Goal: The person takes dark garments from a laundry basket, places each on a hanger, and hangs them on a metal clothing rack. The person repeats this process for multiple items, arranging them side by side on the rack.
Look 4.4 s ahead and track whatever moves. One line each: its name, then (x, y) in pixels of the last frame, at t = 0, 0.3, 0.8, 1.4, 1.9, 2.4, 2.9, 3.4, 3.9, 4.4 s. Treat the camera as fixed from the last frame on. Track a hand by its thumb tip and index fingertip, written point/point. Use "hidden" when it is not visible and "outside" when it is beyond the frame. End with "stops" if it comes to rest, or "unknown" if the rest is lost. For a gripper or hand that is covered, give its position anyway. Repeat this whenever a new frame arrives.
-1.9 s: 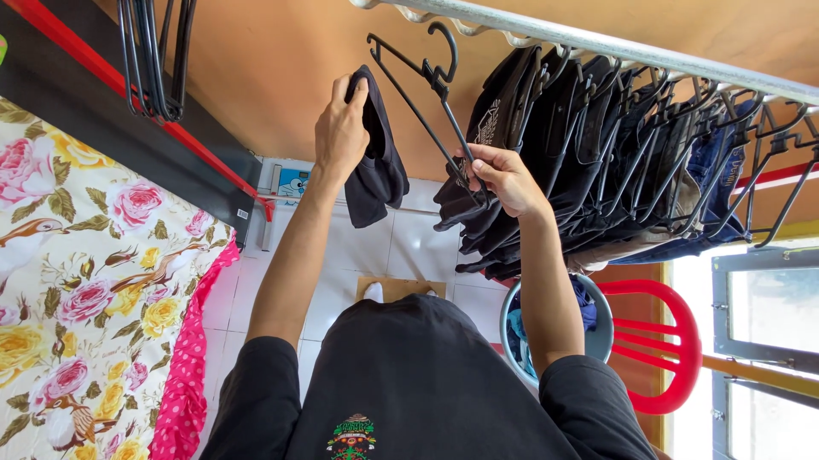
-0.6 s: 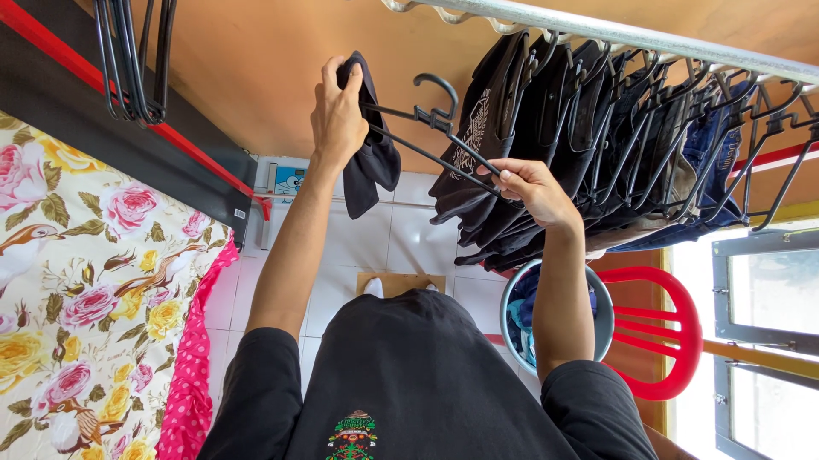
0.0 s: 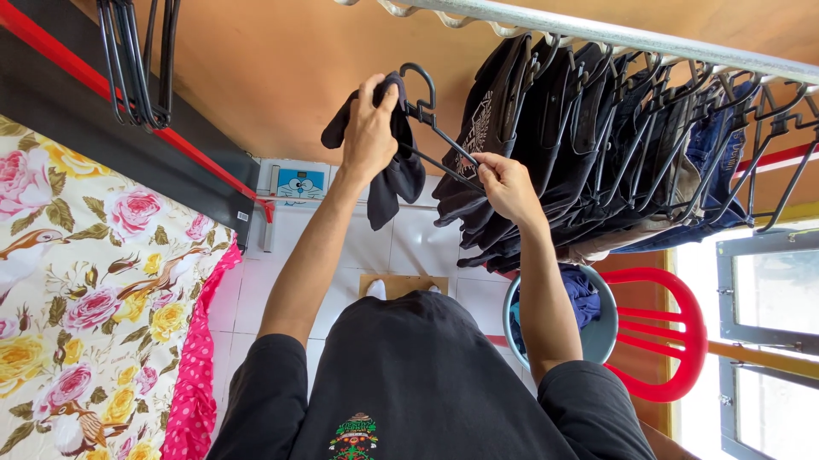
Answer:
black plastic hanger: (422, 124) (427, 124) (439, 123) (445, 116) (450, 106) (454, 106) (457, 107) (442, 100) (412, 94) (411, 95)
left hand: (377, 126)/(395, 86) (385, 131)/(408, 89) (397, 127)/(421, 96) (428, 99)/(422, 93) (421, 99)/(419, 90) (425, 99)/(425, 89) (426, 104)/(425, 96) (414, 97)/(410, 90) (385, 94)/(383, 84) (384, 94)/(381, 86)
right hand: (481, 167)/(467, 161) (467, 165)/(465, 167) (472, 164)/(472, 170) (478, 160)/(476, 168) (492, 152)/(503, 137) (458, 168)/(455, 163) (440, 165)/(444, 153) (464, 162)/(458, 155) (501, 147)/(494, 145) (522, 142)/(516, 135)

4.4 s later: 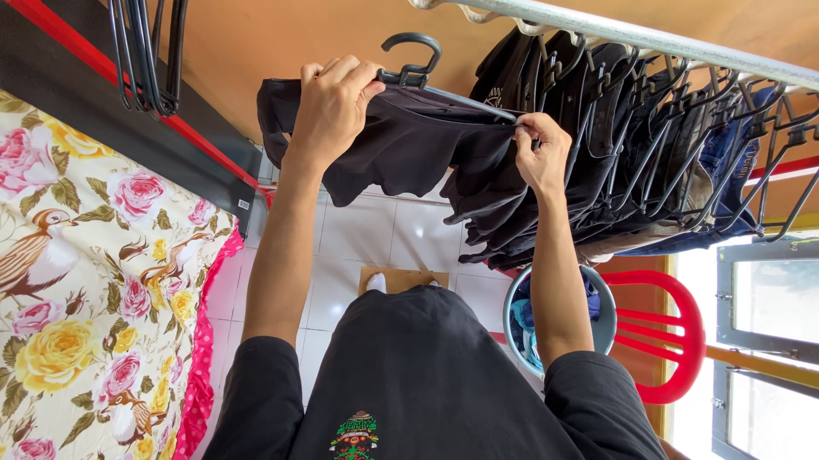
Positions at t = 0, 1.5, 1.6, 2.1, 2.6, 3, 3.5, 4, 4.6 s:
black T-shirt: (402, 143) (406, 160) (409, 161) (422, 152) (418, 151) (430, 162) (420, 158) (412, 152) (424, 149)
black plastic hanger: (409, 83) (442, 96) (452, 92) (470, 88) (471, 91) (458, 97) (427, 90) (396, 75) (431, 85)
left hand: (383, 82)/(379, 74) (381, 99)/(377, 90) (369, 100)/(365, 90) (323, 118)/(326, 97) (317, 121)/(319, 96) (424, 109)/(419, 88) (413, 88)/(399, 89) (382, 72)/(366, 79) (418, 83)/(409, 81)
right hand: (523, 131)/(517, 124) (467, 114)/(464, 102) (473, 110)/(472, 100) (492, 104)/(492, 97) (495, 108)/(493, 101) (479, 115)/(477, 106) (486, 139)/(490, 115) (520, 146)/(526, 135) (507, 113)/(509, 89)

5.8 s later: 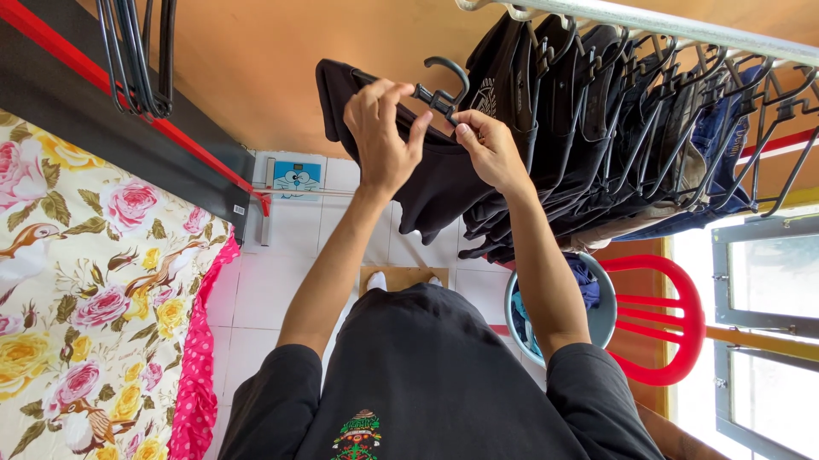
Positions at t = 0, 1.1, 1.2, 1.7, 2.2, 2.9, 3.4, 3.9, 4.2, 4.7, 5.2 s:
black T-shirt: (433, 172) (435, 110) (435, 110) (445, 111) (453, 107) (458, 104) (454, 108) (453, 114) stops
black plastic hanger: (440, 103) (469, 91) (471, 91) (482, 87) (489, 80) (490, 76) (489, 76) (486, 79) (486, 77) stops
left hand: (429, 110)/(411, 88) (476, 188)/(457, 151) (473, 189)/(457, 154) (470, 180)/(463, 154) (473, 170)/(467, 147) (471, 167)/(466, 147) (470, 167)/(465, 147) (470, 167)/(465, 147) (470, 167)/(465, 147) (470, 171)/(465, 146) (452, 184)/(452, 155)
right hand: (458, 127)/(446, 127) (465, 119)/(462, 108) (467, 120)/(465, 109) (475, 114)/(473, 104) (482, 105)/(481, 95) (482, 106)/(480, 96) (479, 107)/(477, 96) (477, 105)/(475, 97) (479, 106)/(476, 96) (481, 106)/(481, 93) (507, 137)/(515, 120)

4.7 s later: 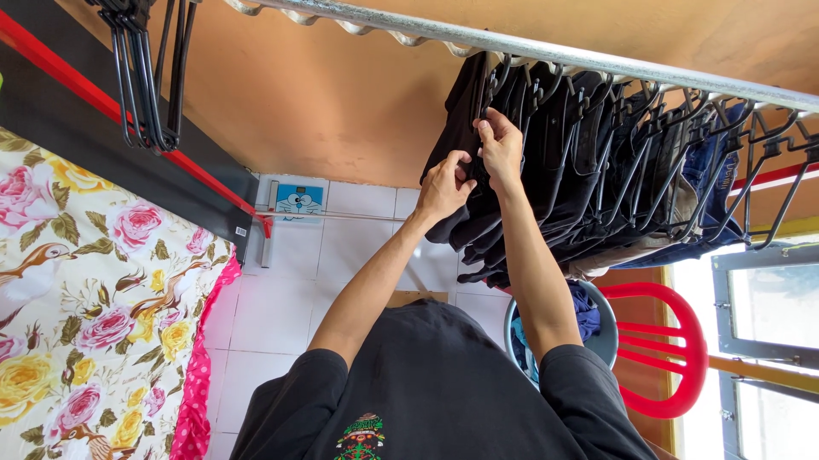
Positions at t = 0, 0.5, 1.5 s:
left hand: (472, 184)/(468, 160) (455, 196)/(455, 169) (454, 212)/(444, 190)
right hand: (484, 123)/(485, 110) (508, 151)/(516, 136) (490, 198)/(513, 181)

